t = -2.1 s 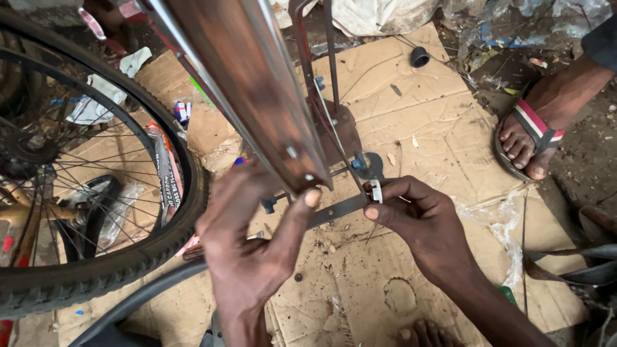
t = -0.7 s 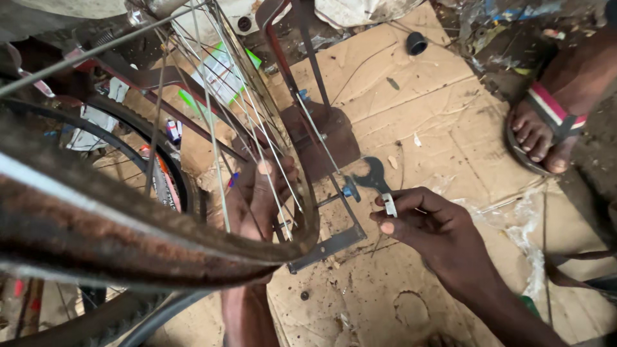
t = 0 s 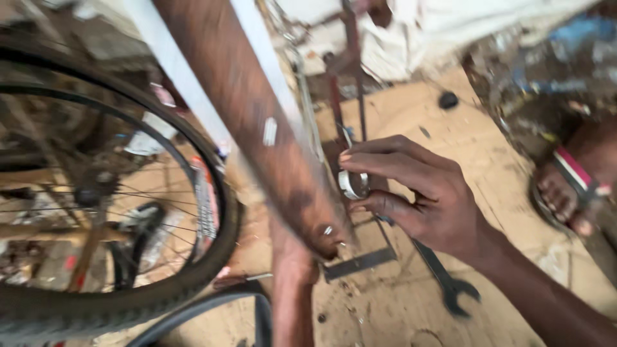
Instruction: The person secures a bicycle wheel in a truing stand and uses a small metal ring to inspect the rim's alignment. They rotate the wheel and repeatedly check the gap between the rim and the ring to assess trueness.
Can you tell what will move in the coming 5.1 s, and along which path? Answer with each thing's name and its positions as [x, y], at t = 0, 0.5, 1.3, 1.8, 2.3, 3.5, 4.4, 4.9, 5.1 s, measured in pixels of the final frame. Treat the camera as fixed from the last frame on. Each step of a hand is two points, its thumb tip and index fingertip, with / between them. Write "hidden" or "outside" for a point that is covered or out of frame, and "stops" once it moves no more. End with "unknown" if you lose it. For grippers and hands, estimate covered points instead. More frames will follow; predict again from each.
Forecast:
rusty spoked bicycle wheel without tire: [255, 120] [265, 105] [230, 60] [223, 60] [264, 110] [260, 100] [212, 47] [203, 88] [218, 78]
small metal ring spoke wrench: [353, 184] [348, 148] [337, 52] [323, 65] hidden [222, 47] [249, 62] [237, 43] outside
left hand: [313, 189]/[316, 186] [187, 146]/[206, 141] [314, 166]/[243, 83] [316, 172]/[239, 92] [336, 127]/[184, 61] [331, 112]/[191, 69] [320, 134]/[241, 99] [290, 101]/[129, 56] [296, 49]/outside
right hand: [366, 203]/[355, 163] [294, 142]/[273, 100] [331, 85]/[355, 23] [325, 95]/[327, 16] [304, 80]/[291, 19] [218, 44]/outside [268, 57]/[245, 27] outside/[202, 26] [235, 0]/outside

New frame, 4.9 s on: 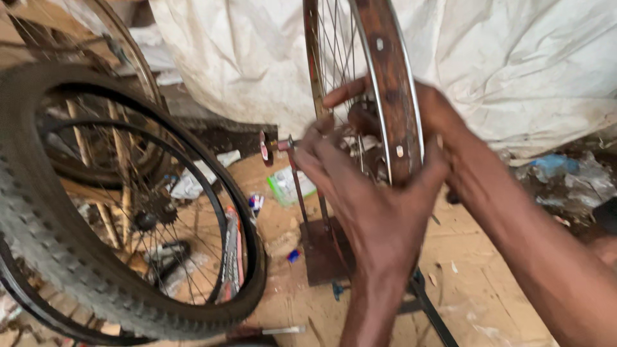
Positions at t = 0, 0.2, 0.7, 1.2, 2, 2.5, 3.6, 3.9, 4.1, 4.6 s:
rusty spoked bicycle wheel without tire: [384, 125] [387, 123] [374, 108] [373, 92] stops
small metal ring spoke wrench: [367, 106] [369, 80] hidden hidden hidden [358, 84] [364, 81] [365, 80] [361, 82] [363, 88]
left hand: [434, 139]/[342, 103] [435, 117]/[349, 63] [415, 98]/[378, 97] [422, 94]/[371, 93] [421, 104]/[336, 61] [415, 96]/[348, 97] [422, 94]/[364, 83] [423, 102]/[360, 101] [425, 102]/[336, 70] [420, 96]/[367, 96]
right hand: [376, 75]/[343, 92] [377, 85]/[358, 67] [375, 76]/[356, 67] [379, 82]/[356, 71] [363, 94]/[347, 71] [361, 82]/[350, 64] [376, 93]/[362, 65] [378, 81]/[360, 65] [383, 80]/[358, 76] [375, 85]/[364, 69]

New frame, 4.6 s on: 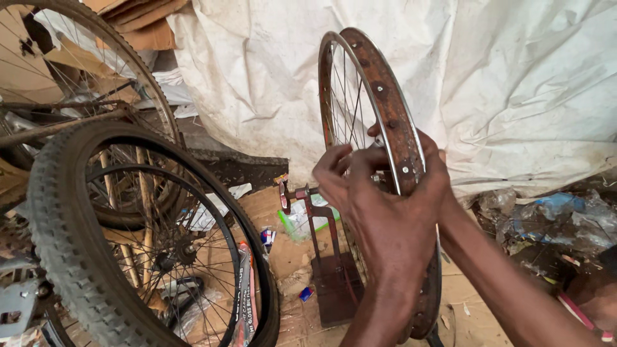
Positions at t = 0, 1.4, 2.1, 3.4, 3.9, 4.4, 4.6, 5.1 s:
rusty spoked bicycle wheel without tire: [393, 159] [402, 166] [430, 255] hidden hidden [413, 181] [405, 161] [398, 145]
small metal ring spoke wrench: [378, 143] [386, 123] hidden hidden hidden hidden hidden hidden
left hand: [436, 162]/[385, 157] [448, 163]/[390, 144] [457, 162]/[415, 156] unknown
right hand: [389, 141]/[378, 125] [436, 125]/[394, 120] [424, 130]/[396, 128] unknown

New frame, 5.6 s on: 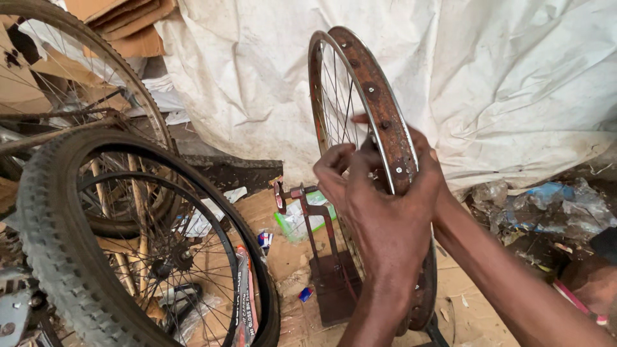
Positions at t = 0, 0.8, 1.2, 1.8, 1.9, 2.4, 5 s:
rusty spoked bicycle wheel without tire: [386, 154] [396, 169] [399, 174] [394, 170] [394, 175] [391, 172] [402, 181]
small metal ring spoke wrench: [369, 145] [374, 138] [373, 136] [452, 117] [441, 125] [436, 112] hidden
left hand: [430, 157]/[378, 152] [434, 161]/[371, 150] [437, 158]/[351, 129] [436, 167]/[382, 128] [437, 168]/[383, 127] [434, 164]/[381, 127] [445, 160]/[389, 129]
right hand: [373, 142]/[359, 125] [392, 140]/[378, 122] [405, 137]/[386, 122] [408, 126]/[409, 113] [398, 134]/[404, 118] [399, 131]/[399, 117] unknown

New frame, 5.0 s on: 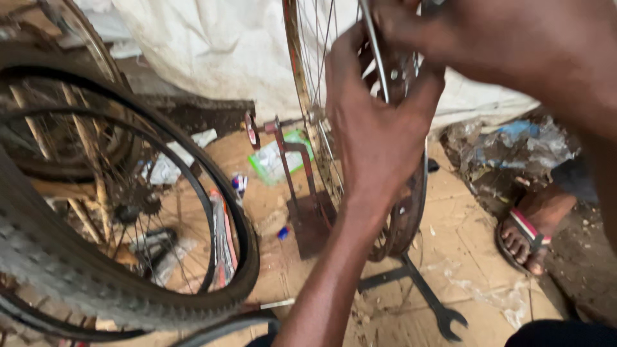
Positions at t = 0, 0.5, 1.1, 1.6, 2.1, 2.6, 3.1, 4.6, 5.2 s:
rusty spoked bicycle wheel without tire: [386, 92] [393, 130] [400, 168] [370, 74] [366, 70] [358, 78] [356, 82] [360, 96] [362, 99]
small metal ring spoke wrench: hidden hidden hidden [521, 137] outside [442, 11] [433, 29] [431, 40] [436, 49]

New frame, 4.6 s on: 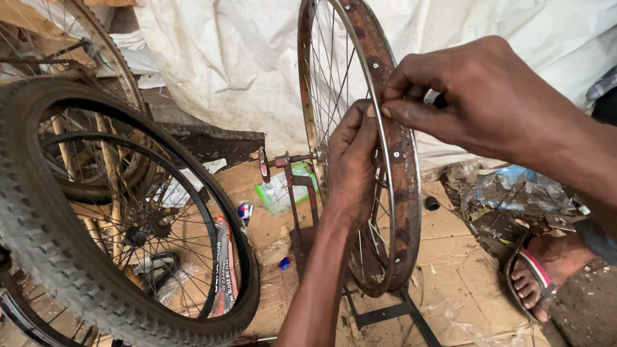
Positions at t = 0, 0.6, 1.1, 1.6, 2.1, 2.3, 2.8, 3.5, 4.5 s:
rusty spoked bicycle wheel without tire: [371, 140] [373, 142] [380, 133] [387, 106] [374, 110] [373, 100] [368, 105] [362, 114] [372, 135]
small metal ring spoke wrench: [434, 98] [438, 107] [450, 138] [449, 148] hidden hidden hidden hidden hidden
left hand: [375, 114]/[387, 112] [379, 115]/[389, 113] [434, 151]/[369, 92] [401, 137]/[390, 102] [422, 160]/[377, 97] [421, 159]/[384, 97] [425, 149]/[396, 97] [430, 148]/[400, 94] [425, 141]/[397, 87]
right hand: [400, 116]/[394, 99] [399, 118]/[392, 106] [459, 142]/[449, 102] [446, 173]/[447, 134] [384, 142]/[375, 114] [385, 144]/[375, 128] [381, 115]/[360, 101] [399, 104]/[373, 91] [411, 115]/[391, 87]

